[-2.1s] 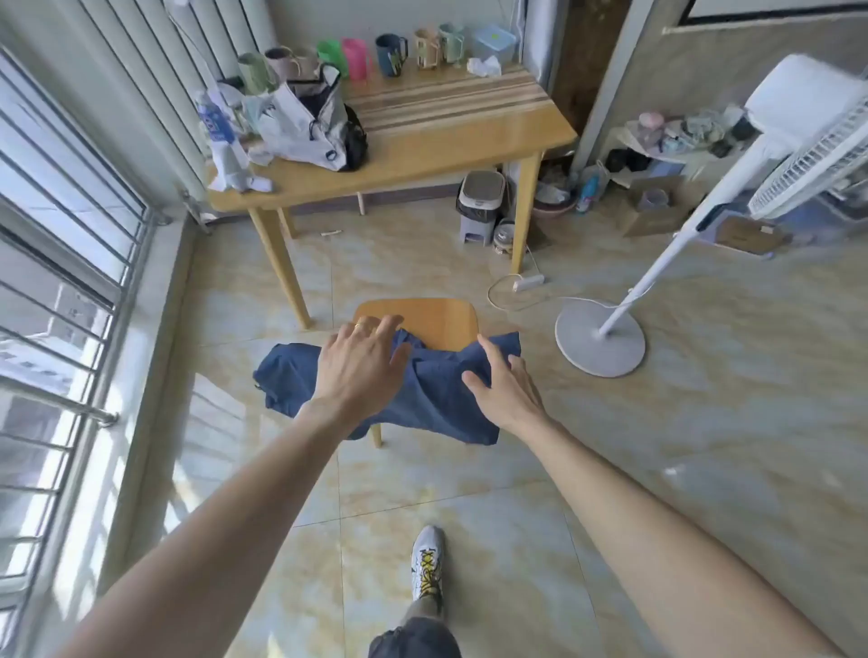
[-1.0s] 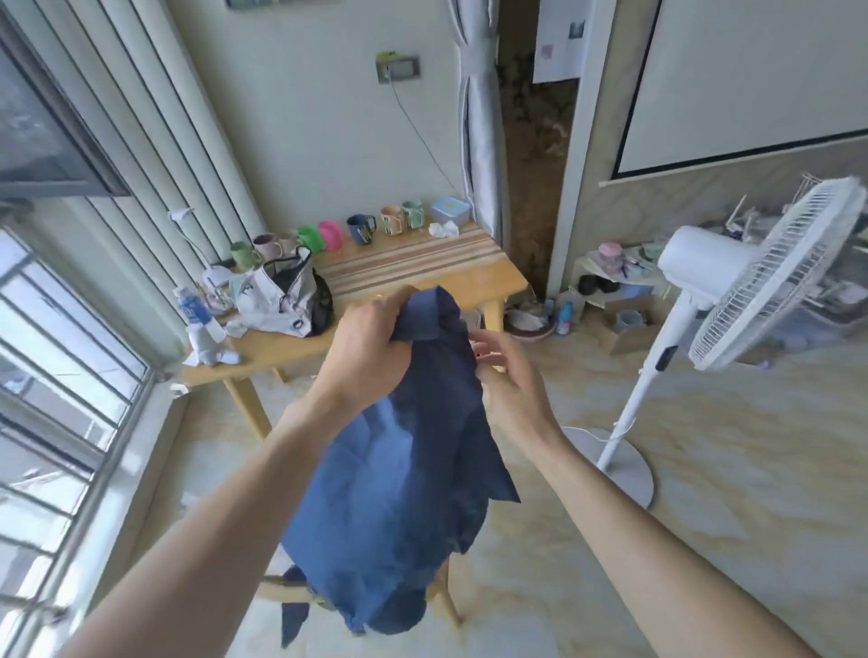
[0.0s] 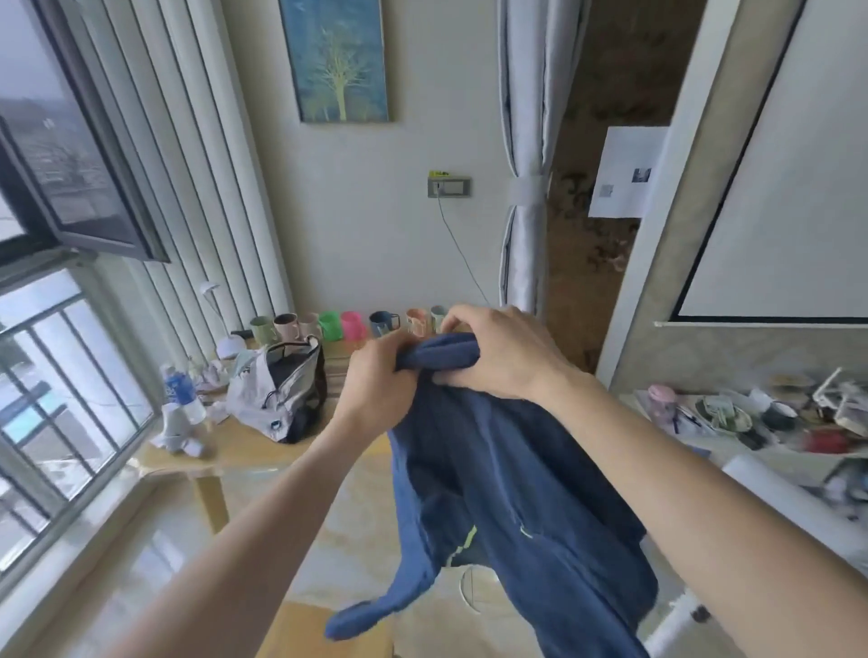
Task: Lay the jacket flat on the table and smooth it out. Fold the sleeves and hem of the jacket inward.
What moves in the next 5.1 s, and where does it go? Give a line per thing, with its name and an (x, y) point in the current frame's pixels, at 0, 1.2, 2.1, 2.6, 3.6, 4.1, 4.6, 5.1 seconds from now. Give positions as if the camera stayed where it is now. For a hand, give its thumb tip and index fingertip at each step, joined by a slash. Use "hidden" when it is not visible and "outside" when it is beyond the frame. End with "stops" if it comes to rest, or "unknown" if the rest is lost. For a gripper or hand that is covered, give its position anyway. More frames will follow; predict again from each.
navy blue hooded jacket: (509, 495) (434, 255) (396, 353) (411, 385) (419, 396) (414, 342) (418, 374) (417, 375)
left hand: (403, 369)/(422, 354) (386, 266)/(376, 275) (339, 345)/(352, 333) (362, 413)/(348, 425) (326, 390)/(317, 386) (410, 323)/(413, 323) (373, 377)/(371, 372) (373, 367)/(373, 360)
right hand: (438, 374)/(443, 334) (468, 214)/(484, 204) (414, 314)/(412, 307) (451, 410)/(459, 400) (508, 371)/(512, 385) (444, 336)/(429, 353) (460, 348)/(462, 359) (468, 368)/(487, 376)

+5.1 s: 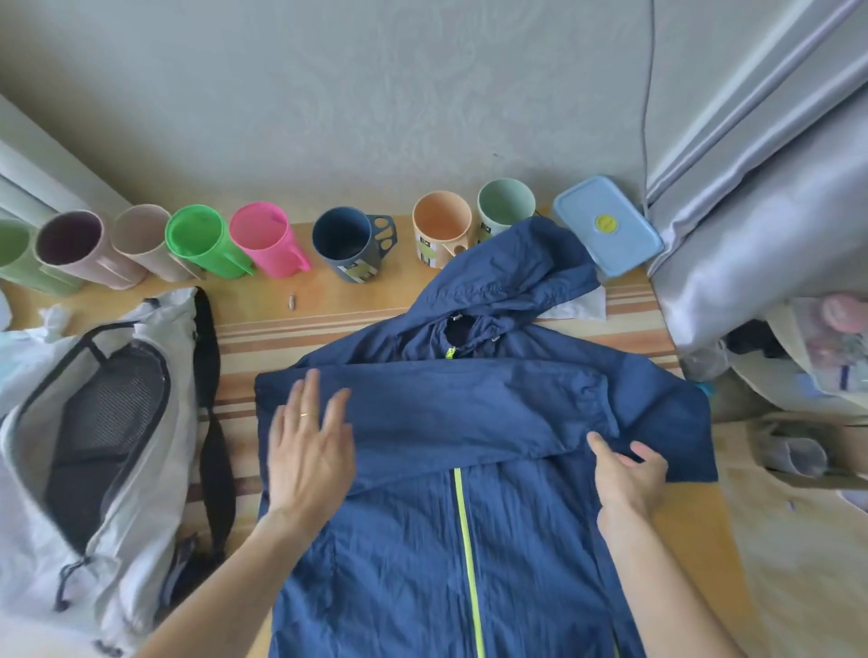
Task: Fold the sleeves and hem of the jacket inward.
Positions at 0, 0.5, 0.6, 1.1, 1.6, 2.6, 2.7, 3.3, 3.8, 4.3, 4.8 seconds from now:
navy blue hooded jacket: (458, 461) (466, 473) (461, 471) (469, 479) (463, 495) (452, 485) (452, 482) (456, 466) (455, 457) (448, 473) (452, 490)
left hand: (340, 433)/(340, 396) (552, 476)/(561, 435) (556, 478)/(563, 434) (553, 469)/(546, 431) (416, 443)/(424, 424) (319, 444)/(341, 461) (369, 455)/(345, 460) (381, 447)/(374, 404) (404, 464)/(399, 415) (372, 408)/(407, 421) (413, 439)/(405, 432)
right hand: (590, 436)/(630, 445) (735, 450)/(721, 459) (719, 448)/(716, 462) (726, 434)/(726, 434) (496, 444)/(488, 424) (579, 499)/(566, 473) (550, 473)/(543, 445) (502, 424)/(510, 385) (571, 287)/(574, 269) (428, 552)/(444, 538) (526, 418)/(549, 384)

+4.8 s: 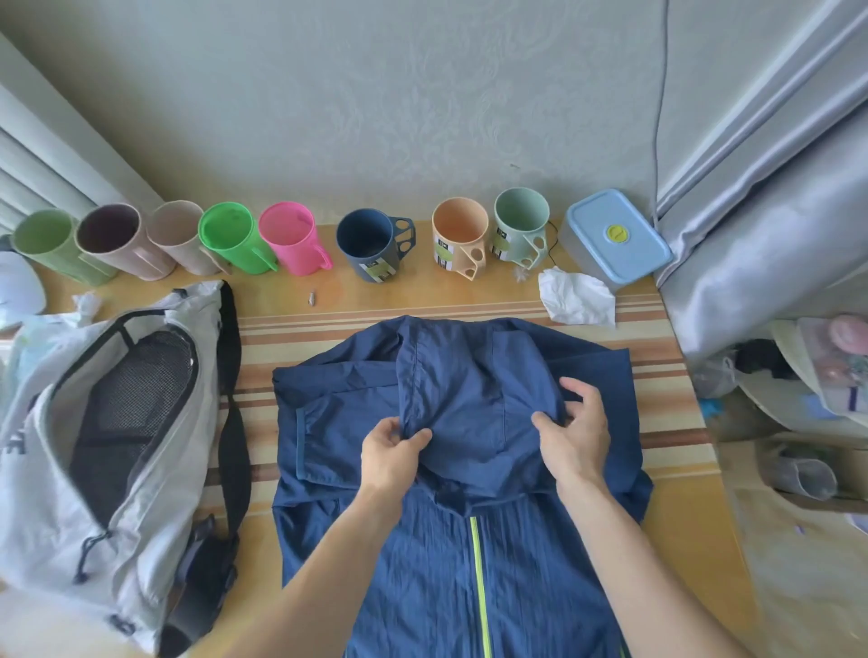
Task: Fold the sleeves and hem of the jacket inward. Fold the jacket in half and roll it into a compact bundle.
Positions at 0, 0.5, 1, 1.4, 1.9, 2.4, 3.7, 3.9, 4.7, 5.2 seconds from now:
navy blue hooded jacket: (464, 482) (459, 494) (462, 515) (473, 545) (475, 554) outside (452, 414) (453, 411) (463, 442) (476, 439)
left hand: (426, 431)/(419, 425) (455, 455)/(448, 410) (402, 568)/(396, 513) outside/(332, 653) outside outside (285, 389)/(303, 366) (320, 378)/(317, 381) (314, 414)/(270, 427) (352, 436)/(348, 402)
right hand: (538, 414)/(561, 382) (475, 454)/(490, 408) (568, 597)/(593, 547) outside/(635, 652) outside outside (637, 350)/(624, 344) (582, 378)/(598, 361) (550, 418)/(564, 392) (440, 435)/(445, 394)

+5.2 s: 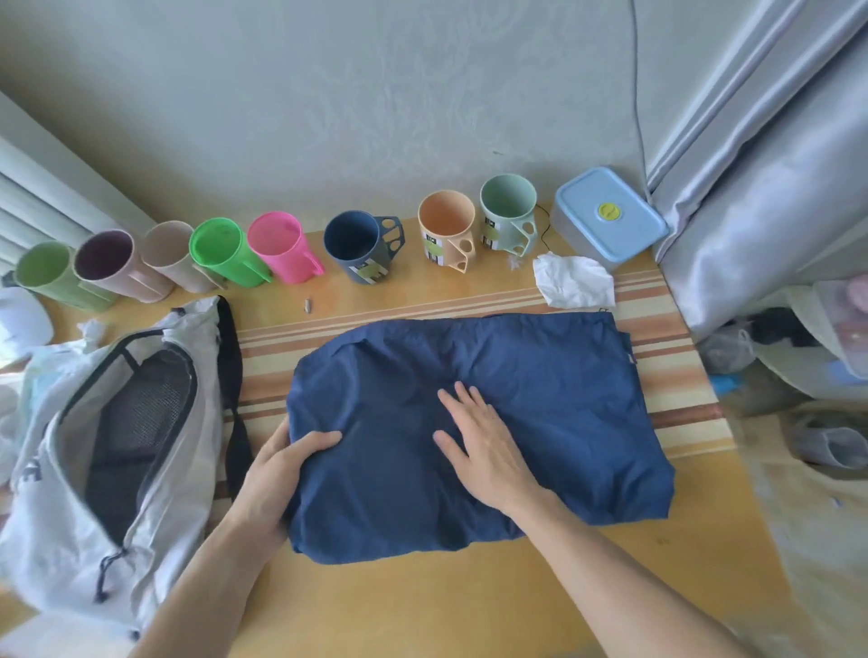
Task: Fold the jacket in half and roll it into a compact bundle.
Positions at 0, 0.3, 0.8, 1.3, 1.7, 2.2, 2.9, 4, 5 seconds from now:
navy blue hooded jacket: (475, 431) (548, 417) (561, 423) (588, 433) (592, 431) (599, 410) (566, 377) (559, 379) (614, 379)
left hand: (347, 437)/(342, 404) (600, 435)/(594, 365) (480, 406)/(493, 375) (566, 426)/(567, 383) (496, 497)/(543, 450) (533, 453)/(548, 461) (505, 355)/(494, 410) (499, 398)/(480, 392) (610, 403)/(606, 360)
right hand: (441, 431)/(444, 390) (643, 388)/(596, 374) (620, 448)/(638, 412) (583, 443)/(590, 399) (658, 521)/(631, 449) (664, 498)/(642, 441) (614, 373)/(600, 345) (558, 416)/(548, 385) (616, 394)/(617, 355)

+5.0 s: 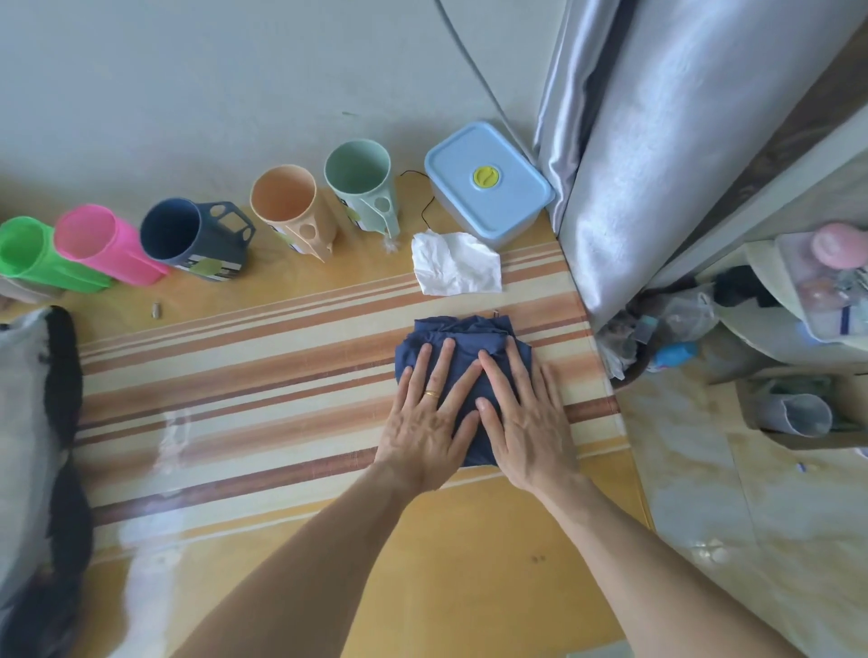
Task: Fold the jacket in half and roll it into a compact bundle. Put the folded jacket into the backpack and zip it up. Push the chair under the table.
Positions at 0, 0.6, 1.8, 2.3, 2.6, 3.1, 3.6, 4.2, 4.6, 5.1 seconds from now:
navy blue hooded jacket: (464, 387) (346, 469) outside outside outside outside hidden hidden hidden hidden
light grey Nike bag: (34, 482) (34, 482) (92, 478) (75, 488) (50, 493) outside outside outside outside outside
left hand: (474, 410)/(474, 359) (381, 473)/(371, 450) outside outside outside outside outside outside outside outside
right hand: (486, 397)/(490, 351) (402, 461)/(403, 406) outside outside outside outside outside outside outside outside

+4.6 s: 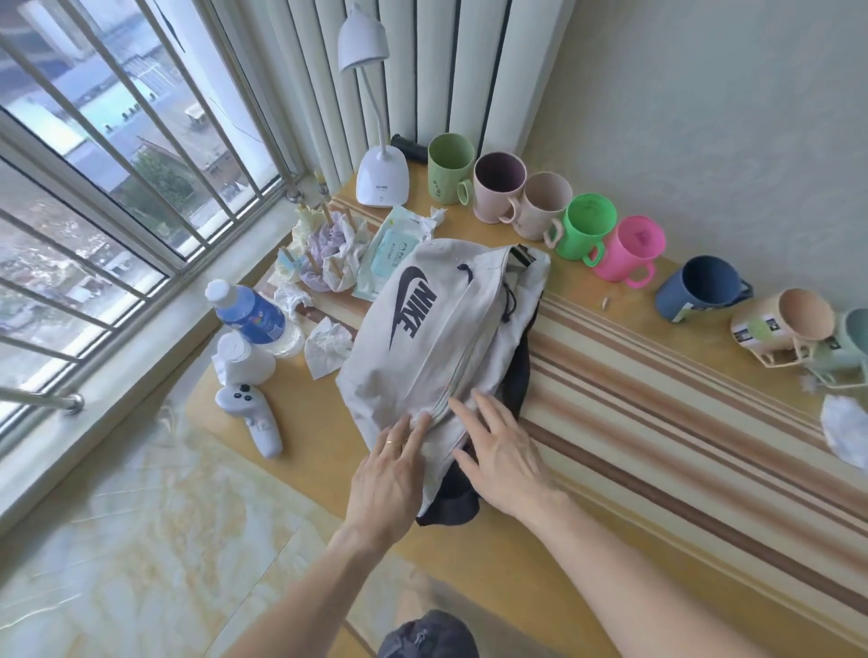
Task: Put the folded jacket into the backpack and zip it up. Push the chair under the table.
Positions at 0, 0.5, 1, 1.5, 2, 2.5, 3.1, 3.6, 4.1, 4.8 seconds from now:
wooden chair: hidden outside outside outside outside outside outside outside outside (385, 640)
left hand: (416, 455)/(423, 412) outside outside outside outside outside outside outside outside outside
right hand: (456, 447)/(456, 396) outside outside outside outside outside outside outside outside outside

